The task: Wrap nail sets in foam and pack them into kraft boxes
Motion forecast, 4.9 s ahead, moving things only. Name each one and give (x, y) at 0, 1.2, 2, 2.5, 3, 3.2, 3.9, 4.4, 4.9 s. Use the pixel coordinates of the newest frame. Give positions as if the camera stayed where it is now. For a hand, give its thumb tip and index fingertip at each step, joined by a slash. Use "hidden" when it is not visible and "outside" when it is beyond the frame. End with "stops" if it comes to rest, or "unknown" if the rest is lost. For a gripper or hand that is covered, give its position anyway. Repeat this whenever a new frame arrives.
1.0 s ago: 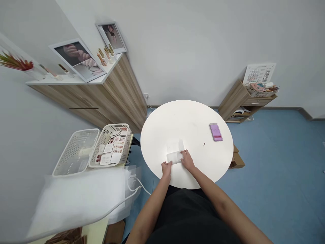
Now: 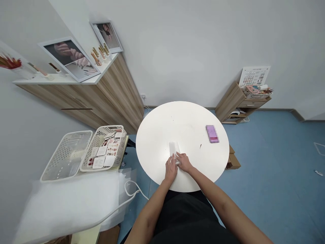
left hand: (175, 164)/(177, 156) (173, 163)/(176, 155) (170, 149)/(170, 143) (172, 156)/(173, 147) (145, 185)/(140, 177) (110, 235)/(104, 228) outside outside outside
right hand: (179, 164)/(174, 157) (177, 153)/(174, 154) (175, 160)/(172, 150) (178, 161)/(173, 150) (163, 167)/(157, 161) (139, 195)/(131, 190) outside outside outside

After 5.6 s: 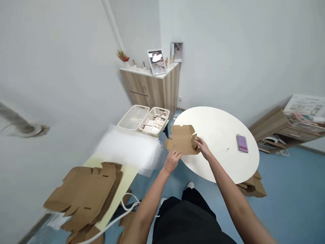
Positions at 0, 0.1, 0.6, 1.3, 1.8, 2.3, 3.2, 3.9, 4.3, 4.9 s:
kraft cardboard mailer box: (182, 140) (188, 144) (190, 144) (191, 144) (187, 145) (189, 145) (187, 144) stops
left hand: (178, 157)/(183, 155) (182, 159)/(186, 160) (187, 163)/(191, 160) (192, 159)/(194, 158) (186, 163)/(191, 162) (186, 158)/(191, 156) (190, 158)/(187, 144) (190, 158)/(187, 144) (187, 160)/(187, 145) (187, 160)/(187, 146)
right hand: (195, 141)/(195, 136) (197, 149)/(198, 139) (200, 155)/(200, 150) (210, 154)/(207, 151) (195, 149)/(196, 145) (196, 148)/(196, 147) (197, 149)/(195, 150) (196, 154)/(197, 155) (198, 154)/(197, 155) (199, 150)/(199, 148)

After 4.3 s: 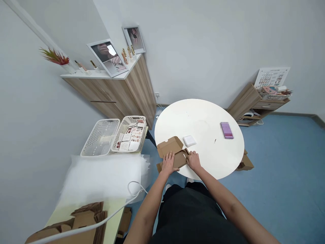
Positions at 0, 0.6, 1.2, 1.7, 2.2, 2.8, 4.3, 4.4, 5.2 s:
left hand: (179, 169)/(175, 152) (179, 169)/(175, 153) (179, 169)/(175, 152) (178, 169)/(176, 152) (175, 166)/(177, 150) (163, 165)/(164, 169) unknown
right hand: (188, 159)/(188, 159) (188, 154)/(188, 151) (182, 157)/(186, 156) (186, 156)/(186, 155) (179, 165)/(176, 150) (182, 166)/(178, 149) stops

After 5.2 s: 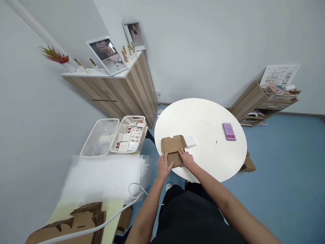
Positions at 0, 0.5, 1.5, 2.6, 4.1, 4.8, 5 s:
white foam-wrapped nail set: (190, 142) (189, 141) (195, 152) (199, 153) hidden hidden hidden
kraft cardboard mailer box: (174, 151) (171, 148) (191, 147) (198, 146) (200, 158) (201, 155) (201, 154)
left hand: (172, 161)/(168, 153) (174, 162)/(167, 150) (190, 162)/(187, 146) (184, 140)/(183, 140) (191, 170)/(191, 157) (191, 154)/(190, 151) (191, 151)/(191, 151)
right hand: (182, 166)/(177, 150) (190, 141)/(192, 139) (195, 151)/(195, 147) (212, 135)/(210, 138) (214, 168)/(208, 156) (214, 153)/(209, 148) (212, 149)/(207, 148)

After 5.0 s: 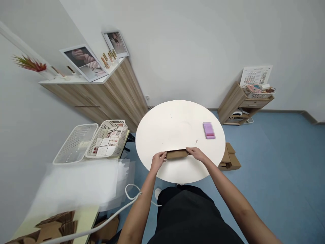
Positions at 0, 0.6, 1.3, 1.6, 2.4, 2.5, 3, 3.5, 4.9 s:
kraft cardboard mailer box: (177, 155) (176, 154) (177, 168) (192, 178) (280, 180) (272, 170) (253, 154) (241, 150) (263, 179)
left hand: (166, 152)/(167, 153) (167, 160)/(167, 151) (168, 173)/(164, 162) (179, 173)/(179, 169) (254, 167)/(247, 165) (248, 164)/(241, 163) (251, 160)/(245, 159) (239, 159)/(236, 158) (198, 197)/(194, 194)
right hand: (187, 150)/(184, 149) (187, 159)/(185, 147) (191, 170)/(186, 162) (205, 181)/(198, 169) (286, 183)/(279, 183) (277, 176)/(274, 176) (254, 159)/(251, 161) (243, 157)/(240, 158) (213, 174)/(210, 173)

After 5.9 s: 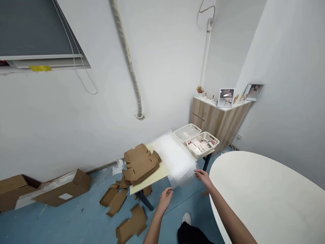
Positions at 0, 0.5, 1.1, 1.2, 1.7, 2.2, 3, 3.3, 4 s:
clear hinged plastic case: hidden hidden (184, 133) (184, 134) (183, 133) (198, 139) (252, 189) (255, 196) (245, 201)
left hand: (173, 190)/(173, 188) (178, 153)/(179, 150) (179, 145)/(182, 139) (179, 145)/(182, 139) (180, 145)/(182, 139) (198, 136)/(196, 136) (255, 185)/(251, 183) (251, 185)/(252, 192) (231, 184)/(230, 183)
right hand: (195, 171)/(194, 171) (188, 140)/(187, 141) (184, 134)/(184, 133) (184, 135)/(183, 133) (184, 133)/(183, 133) (200, 139)/(200, 136) (266, 192)/(257, 187) (275, 205)/(265, 203) (264, 213)/(263, 215)

